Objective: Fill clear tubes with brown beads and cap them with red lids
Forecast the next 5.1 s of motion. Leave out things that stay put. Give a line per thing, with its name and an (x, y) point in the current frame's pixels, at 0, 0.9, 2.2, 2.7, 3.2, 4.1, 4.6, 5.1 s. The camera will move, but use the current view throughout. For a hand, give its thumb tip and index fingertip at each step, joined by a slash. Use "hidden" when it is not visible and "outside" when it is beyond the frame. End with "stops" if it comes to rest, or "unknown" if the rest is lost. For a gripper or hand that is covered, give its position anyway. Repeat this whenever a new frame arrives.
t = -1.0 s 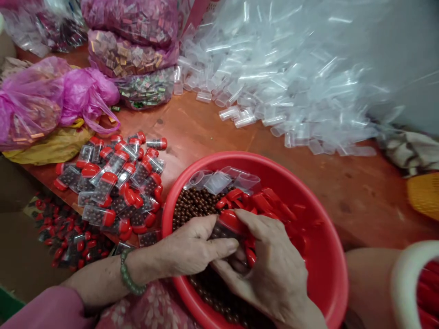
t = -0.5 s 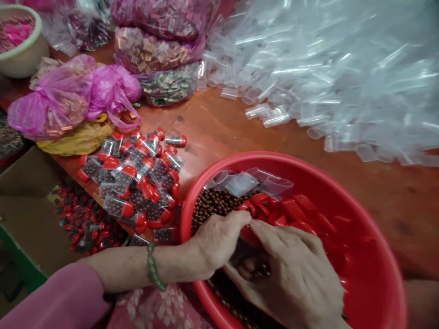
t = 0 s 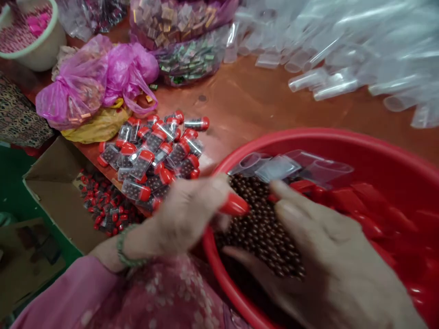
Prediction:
clear plastic tube: hidden hidden hidden hidden hidden hidden (358, 187) (277, 205)
right hand: (243, 239)/(257, 200) (253, 220)/(249, 206) (238, 234)/(234, 218) (244, 237)/(239, 223) (328, 223)/(297, 207) (294, 200)/(283, 203) (377, 210)/(347, 184) (277, 205)/(262, 189)

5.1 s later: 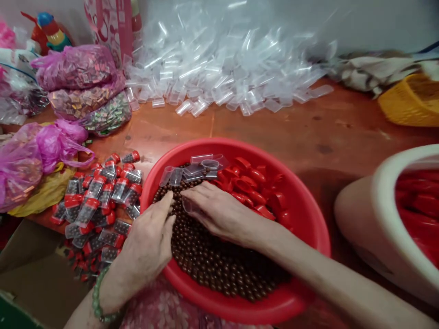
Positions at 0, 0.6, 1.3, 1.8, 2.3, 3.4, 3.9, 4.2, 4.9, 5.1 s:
clear plastic tube: (191, 207) (195, 217) (201, 235) (187, 217) (190, 216) (183, 212) (176, 209) (185, 209) (187, 214) (188, 216)
red plastic lid: hidden hidden hidden hidden hidden (196, 202) (198, 202) (218, 193) (189, 205) (189, 205)
left hand: (175, 219)/(177, 194) (166, 215)/(170, 191) (211, 246)/(217, 242) (194, 223)/(202, 214) (196, 220)/(203, 216) (195, 215)/(203, 212) (192, 215)/(196, 214) (201, 220)/(208, 210) (204, 221)/(214, 219) (203, 219)/(207, 221)
right hand: (190, 207)/(181, 199) (185, 242)/(169, 229) (217, 251)/(192, 215) (223, 207)/(218, 208) (214, 208)/(207, 207) (201, 207)/(195, 202) (202, 207)/(197, 204) (221, 196)/(220, 187) (198, 212)/(186, 207) (193, 220)/(185, 204)

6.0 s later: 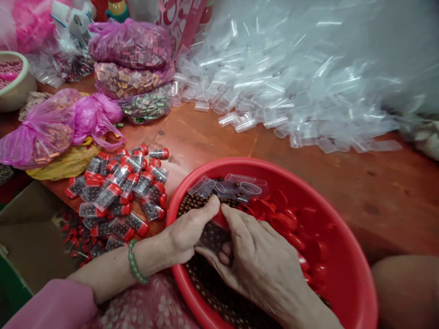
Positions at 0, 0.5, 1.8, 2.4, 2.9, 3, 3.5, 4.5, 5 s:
clear plastic tube: (213, 238) (203, 281) (210, 243) (215, 211) (88, 189) (66, 185) (52, 187) stops
red plastic lid: (219, 218) (208, 261) (225, 241) (234, 209) (92, 179) (69, 174) (62, 184) stops
left hand: (213, 201)/(233, 235) (178, 251)/(193, 291) (218, 247)/(222, 233) (215, 223)/(216, 194) (112, 212)/(95, 178) (126, 214)/(118, 183) (204, 190)/(209, 188) (198, 223)/(201, 223) (199, 220)/(197, 224)
right hand: (203, 240)/(219, 207) (213, 284)/(199, 243) (220, 257)/(207, 216) (227, 207)/(218, 198) (260, 206)/(250, 200) (257, 207)/(251, 209) (218, 194)/(215, 185) (227, 235)/(202, 223) (225, 236)/(220, 227)

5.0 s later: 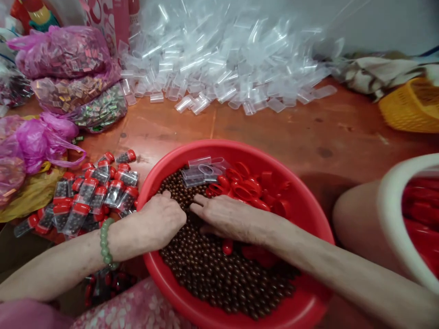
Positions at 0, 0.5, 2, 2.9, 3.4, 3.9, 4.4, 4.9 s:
clear plastic tube: hidden hidden (189, 217) (186, 218) (179, 212) (176, 212) (181, 211) (185, 219)
red plastic lid: hidden hidden hidden (242, 198) (235, 200) (227, 221) (207, 212) (222, 209)
red plastic lid: hidden hidden hidden (233, 228) (207, 212) (204, 219) hidden hidden
left hand: (172, 217)/(173, 221) (181, 229)/(180, 235) (201, 237)/(208, 214) (210, 231)/(207, 209) (210, 222)/(202, 210) (207, 219)/(199, 216) (219, 223)/(206, 213) (203, 246)/(210, 223)
right hand: (204, 223)/(198, 216) (208, 240)/(200, 244) (220, 215)/(203, 211) (245, 197)/(234, 183) (239, 200)/(238, 190) (223, 224)/(232, 216) (208, 215)/(207, 208) (213, 213)/(209, 207)

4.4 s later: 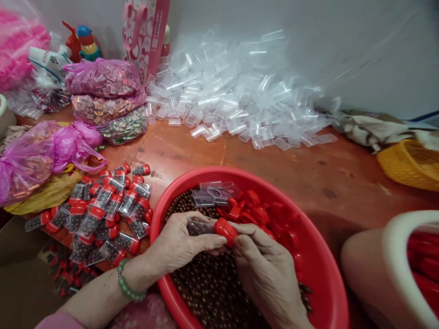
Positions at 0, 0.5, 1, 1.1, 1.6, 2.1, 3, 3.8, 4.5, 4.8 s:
clear plastic tube: (200, 227) (204, 235) (203, 229) (203, 229) (218, 245) (214, 254) (207, 240) (198, 237) (201, 241) (203, 237)
red plastic lid: (226, 231) (239, 231) (238, 231) (235, 233) (231, 220) (227, 225) (213, 226) (203, 223) (207, 227) (210, 225)
left hand: (240, 242)/(223, 232) (222, 263)/(228, 242) (202, 223)/(225, 223) (202, 224)/(224, 222) (231, 249)/(245, 249) (230, 255)/(248, 263) (220, 244)/(222, 253) (210, 237)/(214, 247) (219, 243)/(213, 254) (223, 247)/(214, 252)
right hand: (227, 233)/(224, 227) (230, 233)/(226, 228) (231, 234)/(225, 225) (231, 238)/(224, 224) (235, 224)/(226, 213) (236, 233)/(224, 228) (201, 264)/(209, 217) (192, 258)/(204, 215) (201, 252)/(206, 224) (208, 227)/(210, 226)

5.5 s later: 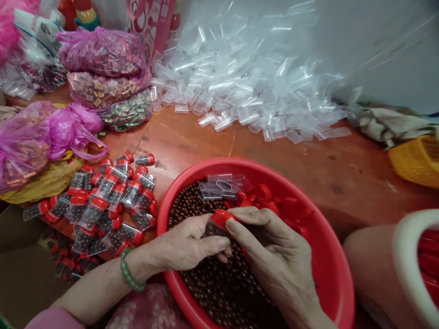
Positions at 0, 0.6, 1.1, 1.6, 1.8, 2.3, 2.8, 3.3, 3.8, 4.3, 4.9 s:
clear plastic tube: (215, 231) (215, 241) (212, 234) (209, 240) (205, 235) (174, 277) hidden hidden hidden hidden hidden
red plastic lid: (223, 219) (222, 230) (216, 218) (212, 222) (210, 217) (181, 263) hidden hidden hidden hidden hidden
clear plastic tube: hidden hidden hidden hidden hidden hidden (200, 241) (201, 225) (207, 227) (216, 236) (199, 216)
left hand: (247, 245)/(232, 244) (236, 252)/(230, 254) (239, 236)/(228, 244) (210, 199)/(233, 244) (205, 204)/(226, 223) (178, 240)/(195, 283) (92, 286)/(90, 271) (193, 253)/(195, 215) (206, 241)/(206, 199) (219, 251)/(238, 230) (211, 220)/(214, 212)
right hand: (229, 221)/(232, 224) (229, 241)/(225, 239) (202, 242)/(214, 211) (206, 240)/(208, 210) (199, 239)/(207, 207) (209, 256)/(208, 214) (202, 246)/(190, 233) (209, 229)/(200, 223) (216, 231)/(201, 223) (227, 247)/(228, 250) (223, 210)/(223, 213)

